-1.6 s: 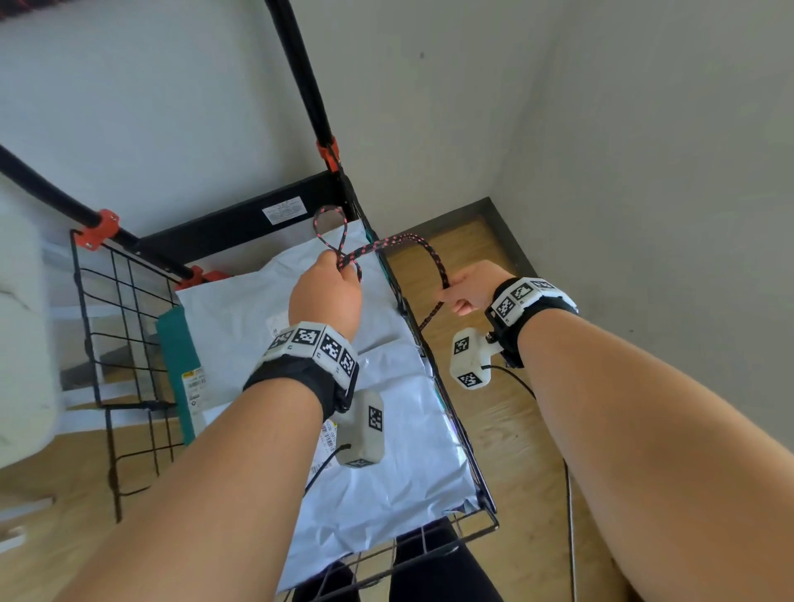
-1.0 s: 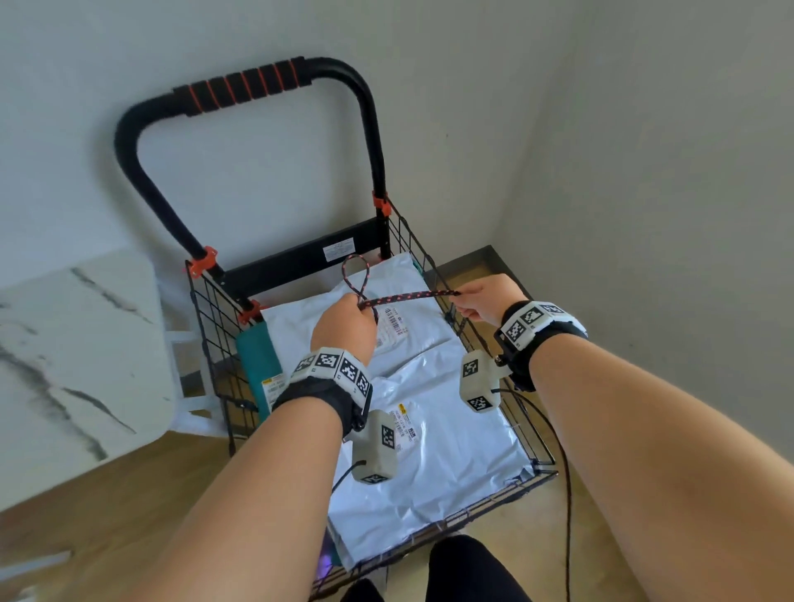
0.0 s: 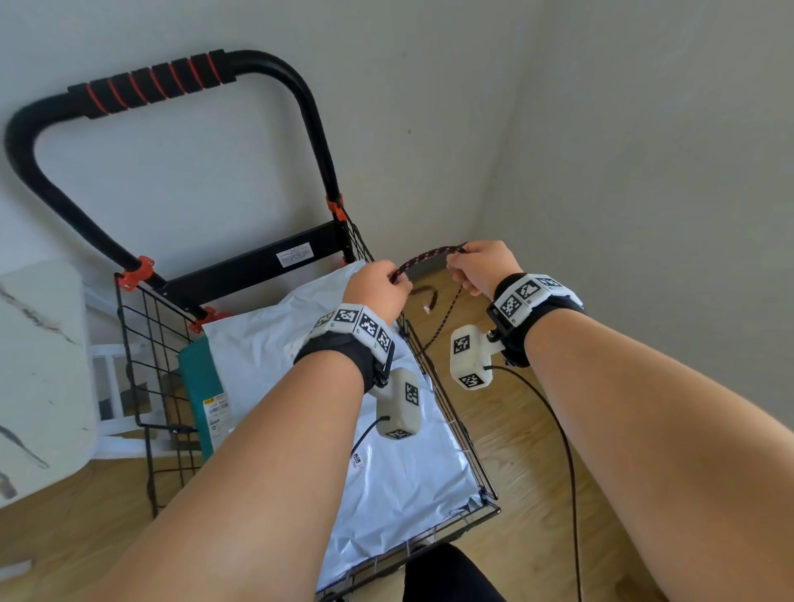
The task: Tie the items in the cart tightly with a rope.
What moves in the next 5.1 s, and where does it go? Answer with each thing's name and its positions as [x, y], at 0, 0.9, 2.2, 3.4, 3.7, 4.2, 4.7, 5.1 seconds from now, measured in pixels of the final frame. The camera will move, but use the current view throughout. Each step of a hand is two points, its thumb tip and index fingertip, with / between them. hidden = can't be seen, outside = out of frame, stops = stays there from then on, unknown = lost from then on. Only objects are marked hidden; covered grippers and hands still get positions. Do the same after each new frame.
dark red-flecked bungee cord with hooks: [429, 254] [452, 255] [443, 312] [485, 235] [466, 244] [455, 288] [446, 309] [445, 311]
left hand: [406, 280]/[401, 293] [422, 239]/[433, 230] [385, 352]/[397, 349] [426, 283]/[423, 281] [431, 288]/[432, 284] [377, 324]/[389, 322] [393, 353]/[405, 346] [407, 354]/[411, 347]
right hand: [449, 261]/[448, 271] [459, 290]/[465, 295] [447, 314]/[442, 309] [451, 254]/[449, 256] [440, 282]/[434, 273] [448, 320]/[445, 322] [439, 341]/[435, 339] [434, 347]/[429, 344]

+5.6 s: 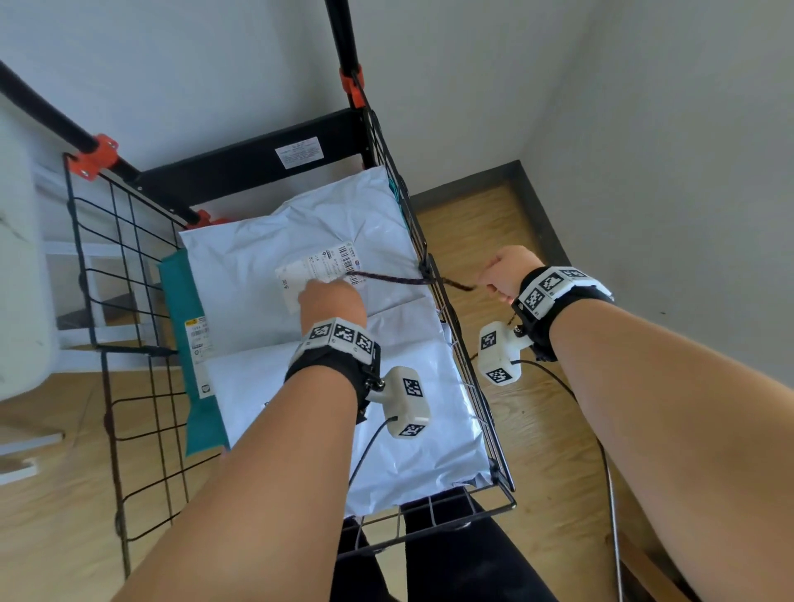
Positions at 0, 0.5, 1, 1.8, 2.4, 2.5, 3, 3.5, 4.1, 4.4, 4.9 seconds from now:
dark red-flecked bungee cord with hooks: [428, 281] [416, 289] [416, 292] [430, 305] [393, 299] [393, 292] [415, 294] [390, 290] [354, 315] [358, 313] [350, 319]
left hand: [335, 286]/[331, 291] [356, 300]/[350, 276] [385, 305]/[384, 303] [406, 306]/[417, 281] [348, 314]/[335, 301] [356, 313]/[342, 292] [400, 295]/[399, 296] [357, 306]/[337, 295] [414, 288]/[416, 277] [404, 286]/[405, 273] [409, 286]/[410, 286]
right hand: [478, 282]/[486, 284] [473, 279]/[463, 273] [467, 282]/[457, 278] [461, 285]/[462, 288] [464, 306]/[466, 313] [460, 304]/[466, 311] [457, 299]/[461, 304] [494, 290]/[499, 289] [469, 280]/[470, 290] [474, 277]/[483, 292] [458, 281]/[458, 294]

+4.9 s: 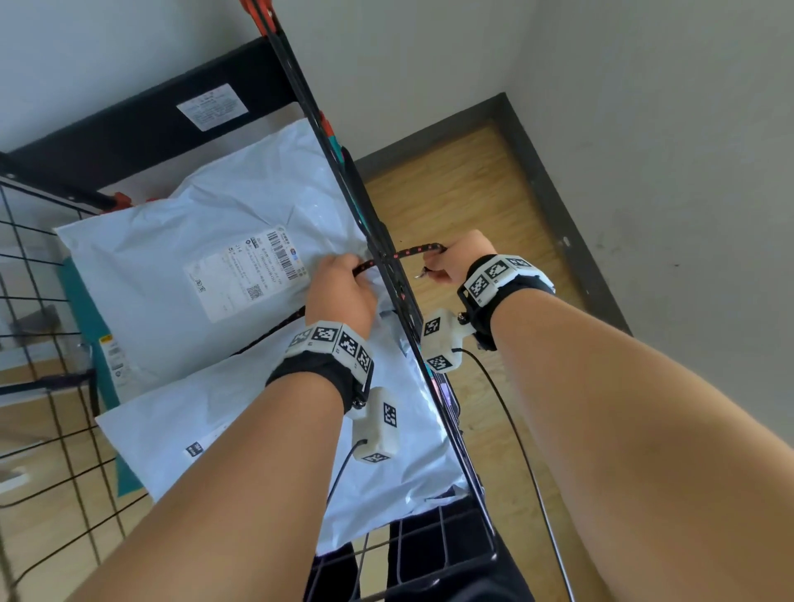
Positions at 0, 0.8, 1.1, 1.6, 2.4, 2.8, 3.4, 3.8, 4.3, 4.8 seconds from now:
dark red-flecked bungee cord with hooks: [293, 318] [285, 318] [276, 328] [303, 285] [196, 315] [100, 379] [50, 405] [71, 383] [91, 400] [79, 364]
left hand: [359, 271]/[363, 269] [367, 270]/[366, 271] [351, 265]/[354, 267] [269, 285]/[282, 277] [131, 317]/[156, 309] [17, 391]/[56, 390] outside outside outside outside
right hand: [425, 255]/[427, 271] [404, 272]/[405, 279] [410, 269]/[413, 273] [403, 291]/[394, 292] [308, 214]/[326, 222] [176, 360]/[202, 357] [59, 462]/[71, 414] [39, 449]/[78, 452] [38, 423]/[10, 440] [74, 405]/[38, 414]

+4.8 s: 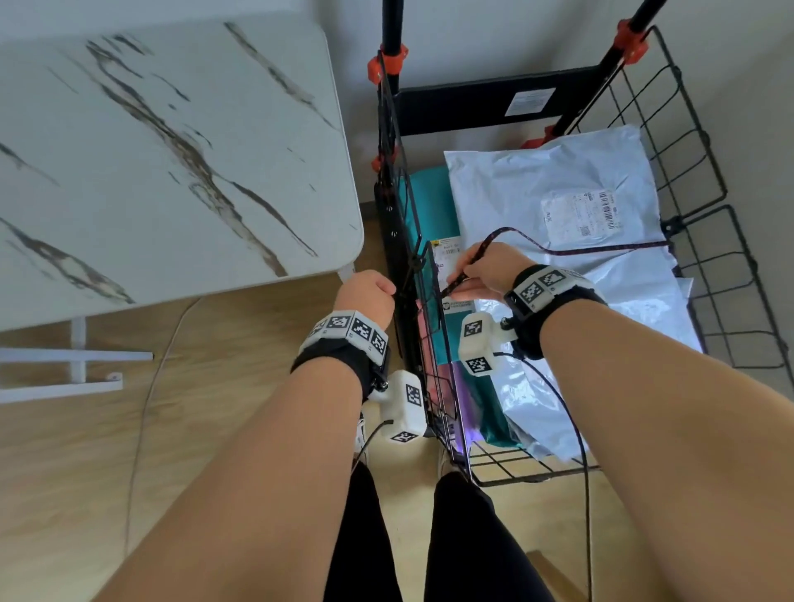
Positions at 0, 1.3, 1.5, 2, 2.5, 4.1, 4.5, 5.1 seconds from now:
dark red-flecked bungee cord with hooks: [527, 238] [517, 252] [514, 249] [521, 240] [529, 246] [449, 291] [446, 293] [462, 290]
left hand: [380, 293]/[395, 287] [397, 295]/[410, 294] [396, 303]/[410, 302] [392, 294]/[406, 288] [419, 286]/[424, 284] unknown
right hand: [468, 275]/[459, 271] [451, 287]/[463, 288] [451, 286]/[455, 286] [446, 288]/[439, 283] [438, 289]/[432, 284] [450, 278]/[449, 284] [377, 328]/[375, 338] [337, 391]/[346, 398]

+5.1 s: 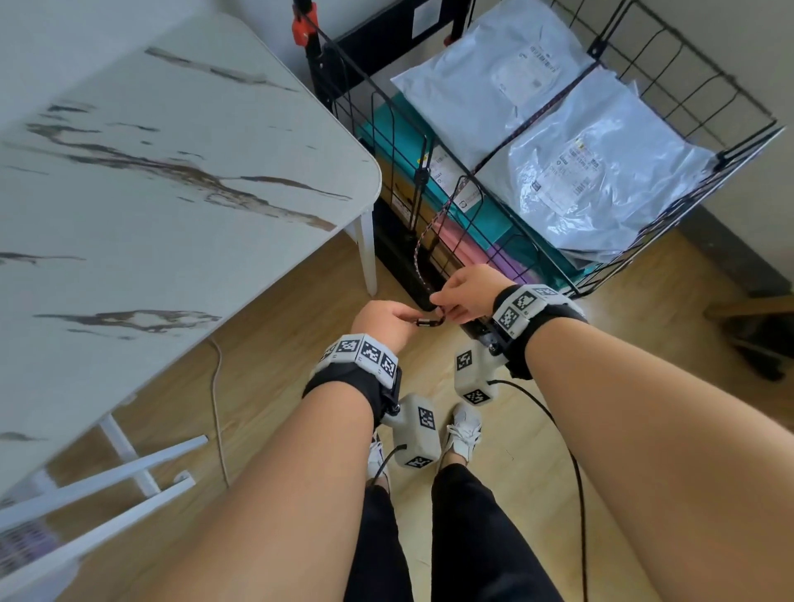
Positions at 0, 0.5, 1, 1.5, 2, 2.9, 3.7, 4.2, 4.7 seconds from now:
dark red-flecked bungee cord with hooks: [478, 168] [485, 161] [481, 156] [499, 141] [499, 141] [499, 141] [493, 153] [479, 166] [470, 177]
left hand: [411, 324]/[426, 315] [415, 314]/[431, 303] [403, 305]/[411, 289] [396, 295]/[407, 276] [458, 219]/[466, 200] [693, 87]/[679, 72] [619, 48]/[611, 45] [583, 75]/[571, 69] [589, 67]/[585, 70]
right hand: [430, 297]/[439, 302] [477, 300]/[472, 299] [459, 295]/[450, 284] [474, 291]/[462, 279] [553, 230]/[530, 233] outside [708, 17]/[695, 16] [622, 59]/[600, 57] [602, 82]/[594, 87]

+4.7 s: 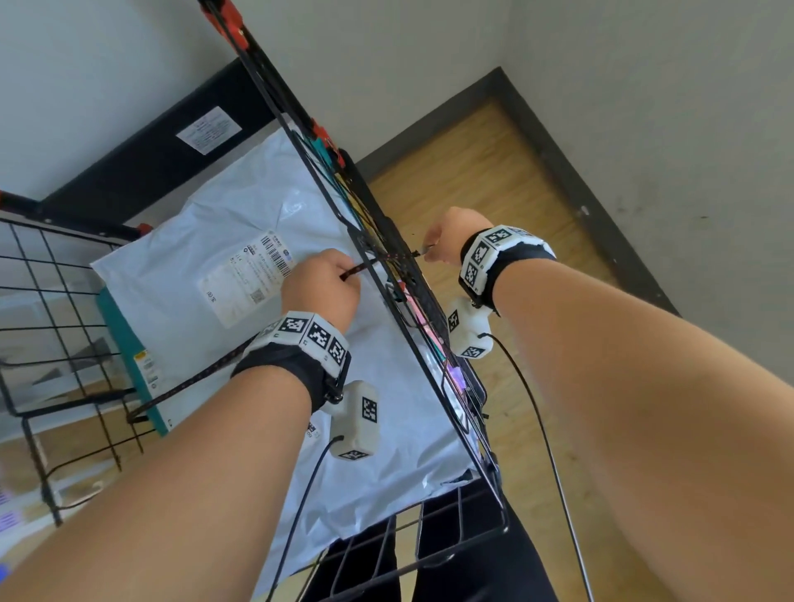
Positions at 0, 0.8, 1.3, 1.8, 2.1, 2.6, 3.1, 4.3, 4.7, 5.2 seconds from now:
dark red-flecked bungee cord with hooks: [238, 354] [262, 341] [261, 346] [244, 353] [230, 356] [276, 330] [232, 363] [271, 336] [269, 340] [184, 395]
left hand: [350, 270]/[355, 267] [360, 267]/[364, 269] [345, 275]/[349, 269] [284, 304]/[295, 307] [242, 335]/[259, 330] [167, 393]/[193, 380] [39, 435]/[65, 398] [130, 439]/[147, 409] [127, 440]/[143, 436] [54, 495]/[74, 493]
right hand: [426, 254]/[430, 249] [406, 262]/[414, 268] [411, 267]/[405, 261] [412, 207]/[395, 204] [355, 169]/[361, 177] [223, 353]/[222, 342] [182, 399]/[197, 398] [121, 432]/[117, 432] [122, 427]/[121, 423] [18, 459]/[27, 449]

